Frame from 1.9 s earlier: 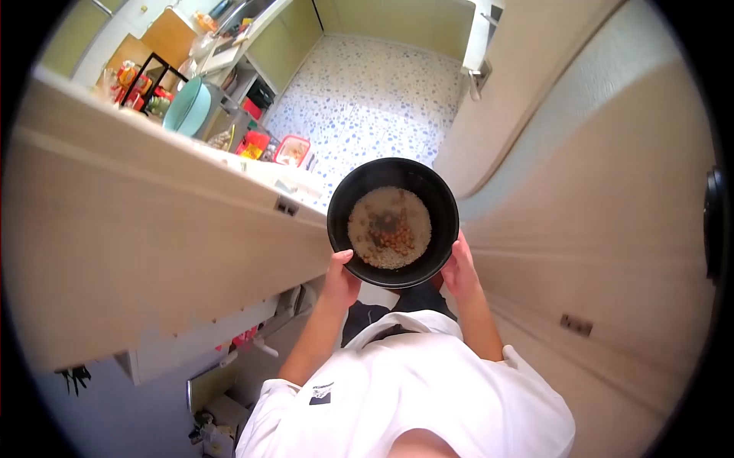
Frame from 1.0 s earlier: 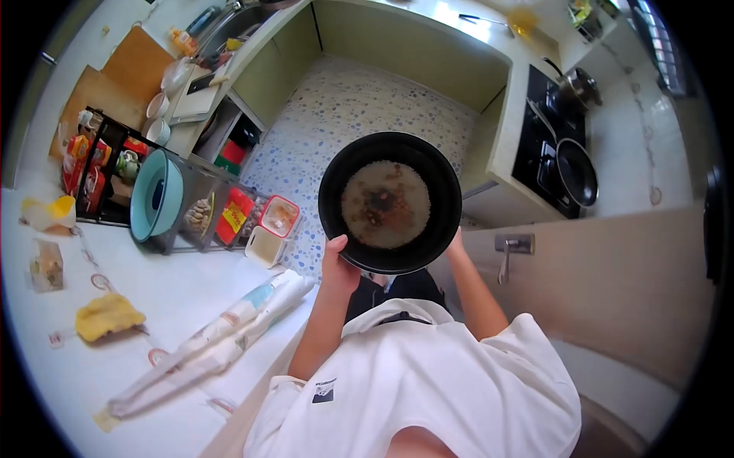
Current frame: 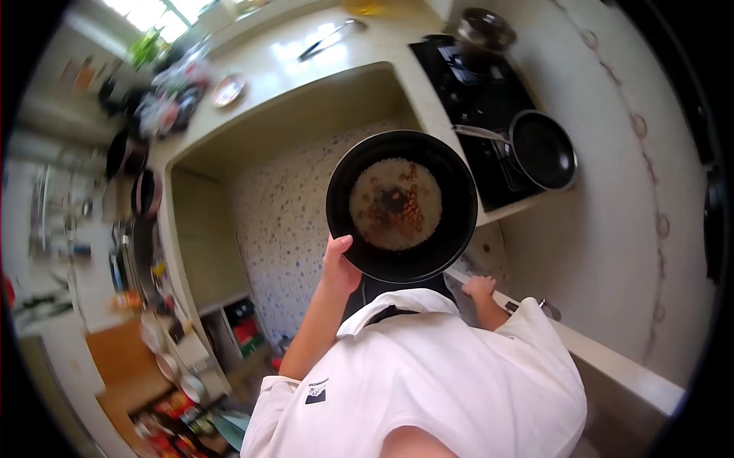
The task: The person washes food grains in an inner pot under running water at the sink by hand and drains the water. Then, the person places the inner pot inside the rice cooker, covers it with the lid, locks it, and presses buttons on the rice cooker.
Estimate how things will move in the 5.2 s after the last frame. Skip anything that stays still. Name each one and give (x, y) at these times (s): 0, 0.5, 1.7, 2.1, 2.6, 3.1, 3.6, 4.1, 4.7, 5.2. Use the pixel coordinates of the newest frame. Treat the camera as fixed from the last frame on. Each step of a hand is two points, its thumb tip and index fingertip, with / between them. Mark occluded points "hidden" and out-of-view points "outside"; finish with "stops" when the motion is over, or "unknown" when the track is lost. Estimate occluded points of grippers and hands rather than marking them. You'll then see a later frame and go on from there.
black inner pot with grains: (401, 206) (464, 220) (525, 392) (526, 394) (461, 417) (246, 372) (154, 279) (132, 274) (127, 275) (125, 263)
cream door with grey stripe: (608, 384) (545, 404) (525, 422) (521, 418) (535, 407) stops
left hand: (343, 236)/(364, 218) (415, 188)/(437, 193) (541, 368)/(535, 371) (550, 368)/(540, 374) (498, 401)/(479, 401) (285, 393)/(274, 379) (166, 320)/(171, 302) (137, 305)/(143, 293) (126, 299)/(134, 290) (122, 281)/(131, 272)
right hand: (468, 289)/(474, 285) (450, 313)/(462, 313) (500, 445)/(507, 454) (496, 448)/(507, 453) (428, 417)/(417, 423) (222, 336)/(212, 337) (148, 242)/(148, 238) (128, 247)/(129, 243) (122, 207)/(115, 208) (124, 197)/(120, 203)

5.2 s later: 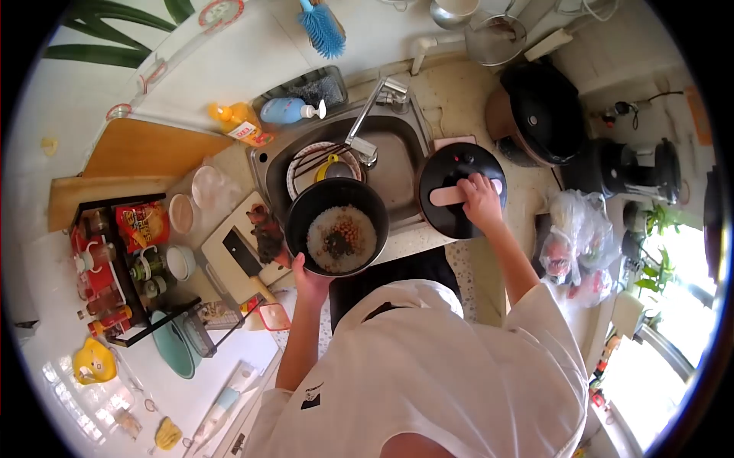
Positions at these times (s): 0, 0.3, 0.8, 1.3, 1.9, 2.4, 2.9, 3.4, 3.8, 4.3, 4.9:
black inner pot with grains: (337, 227) (344, 218) (353, 197) (356, 191) (361, 190) (365, 188) (373, 187) (369, 177) (361, 189) (374, 195) (362, 196)
black cooker lid with pink handle: (462, 191) (483, 200) stops
left hand: (300, 255)/(320, 236) (307, 243)/(323, 230) (317, 219)/(333, 211) (322, 216)/(337, 205) unknown
right hand: (470, 199)/(462, 184) (491, 209)/(484, 192) (392, 131)/(397, 103) (378, 124)/(377, 120) (371, 158)/(376, 149) (388, 158)/(390, 154) (369, 154)/(373, 148) (371, 158)/(376, 150) stops

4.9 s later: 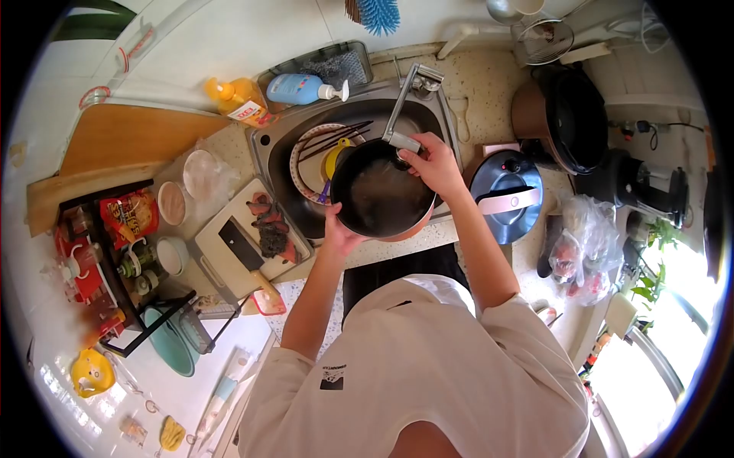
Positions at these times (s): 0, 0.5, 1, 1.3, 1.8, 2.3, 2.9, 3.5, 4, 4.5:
black inner pot with grains: (383, 189) (381, 184) (382, 191) (376, 196) (367, 203) (329, 212) (325, 216) (324, 215) (328, 214) (328, 221)
left hand: (339, 203)/(365, 191) (357, 209)/(331, 175) (342, 214)/(354, 199) (341, 223)/(339, 202) (335, 232)/(325, 206) (298, 251)/(279, 212) (292, 260)/(292, 230) (291, 258)/(293, 233) (291, 257)/(298, 232) (294, 263)/(295, 236)
right hand: (401, 154)/(407, 142) (401, 155)/(407, 144) (420, 121)/(412, 102) (394, 111)/(387, 85) (418, 104)/(418, 90) (421, 182)/(421, 177) (397, 99)/(402, 74) (383, 150)/(381, 158) (400, 117)/(396, 103) (397, 105)/(395, 94)

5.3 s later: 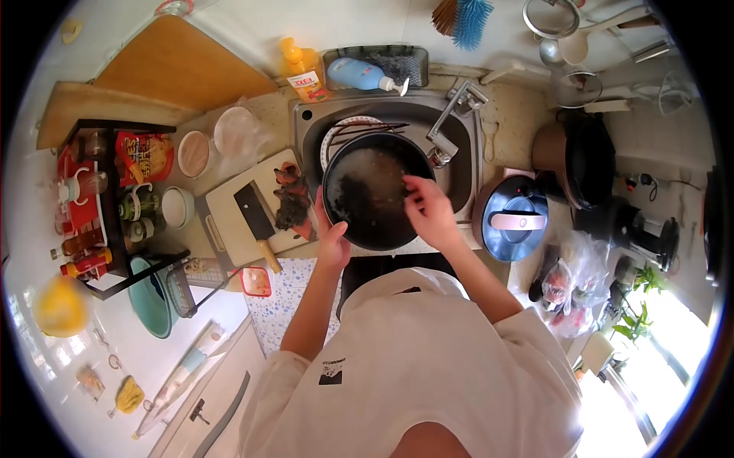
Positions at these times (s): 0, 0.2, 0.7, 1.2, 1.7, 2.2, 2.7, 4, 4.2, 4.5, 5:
black inner pot with grains: (378, 191) (388, 194) (395, 196) (388, 192) (397, 199) (398, 200) (397, 195) (385, 196) (382, 195) (378, 195) (366, 191)
left hand: (345, 225)/(326, 186) (355, 228)/(336, 189) (357, 229)/(343, 187) (347, 225)/(339, 190) (355, 230)/(346, 187) (357, 231)/(345, 188) (355, 228)/(347, 191) (346, 230)/(337, 197) (344, 229)/(334, 195) (337, 226)/(334, 195) (332, 224)/(321, 191)
right hand: (409, 200)/(406, 181) (383, 186)/(401, 162) (350, 221)/(344, 210) (365, 210)/(356, 186) (372, 195)/(365, 173) (386, 195)/(381, 173) (396, 192)/(392, 171) (385, 193)/(380, 178) (395, 209)/(392, 197) (380, 237)/(373, 227) (412, 203)/(403, 189)

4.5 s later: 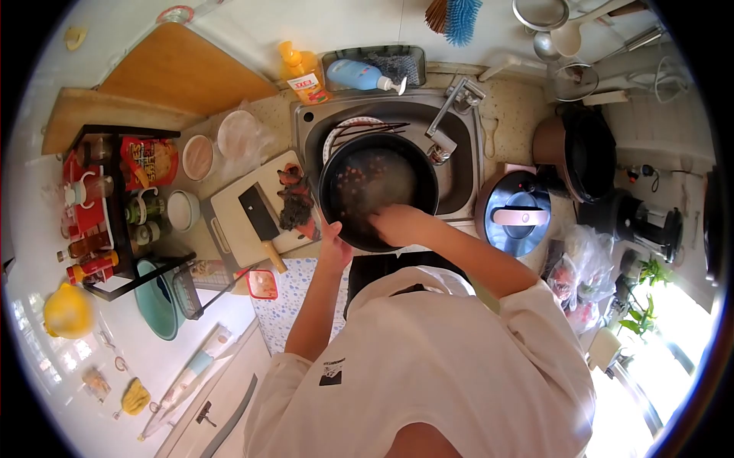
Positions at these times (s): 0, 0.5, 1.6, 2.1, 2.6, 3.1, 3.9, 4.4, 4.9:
left hand: (339, 224)/(336, 194) (334, 222)/(323, 190) (347, 223)/(324, 196) (349, 223)/(319, 201) (354, 220)/(317, 199) (357, 219)/(317, 199) stops
right hand: (382, 235)/(376, 225) (412, 199)/(403, 186) (422, 163)/(404, 161) (415, 163)/(399, 160) (399, 168)/(387, 159) (407, 159)/(390, 162) (407, 159)/(390, 164) (408, 159)/(390, 165) (407, 162)/(397, 170)

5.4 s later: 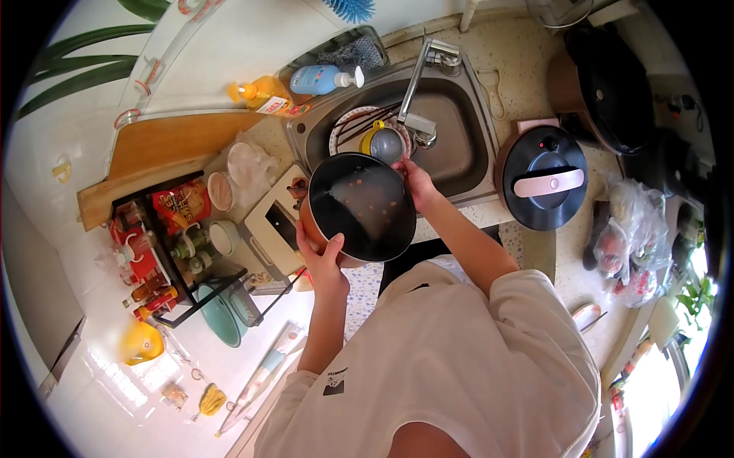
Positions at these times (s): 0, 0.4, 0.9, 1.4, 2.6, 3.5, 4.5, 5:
right hand: (405, 156)/(394, 167) (408, 156)/(399, 168) (415, 154)/(404, 163) (415, 154)/(401, 159) (430, 167)/(417, 155) (381, 199)/(370, 178) (442, 171)/(436, 155) (436, 176)/(432, 162)

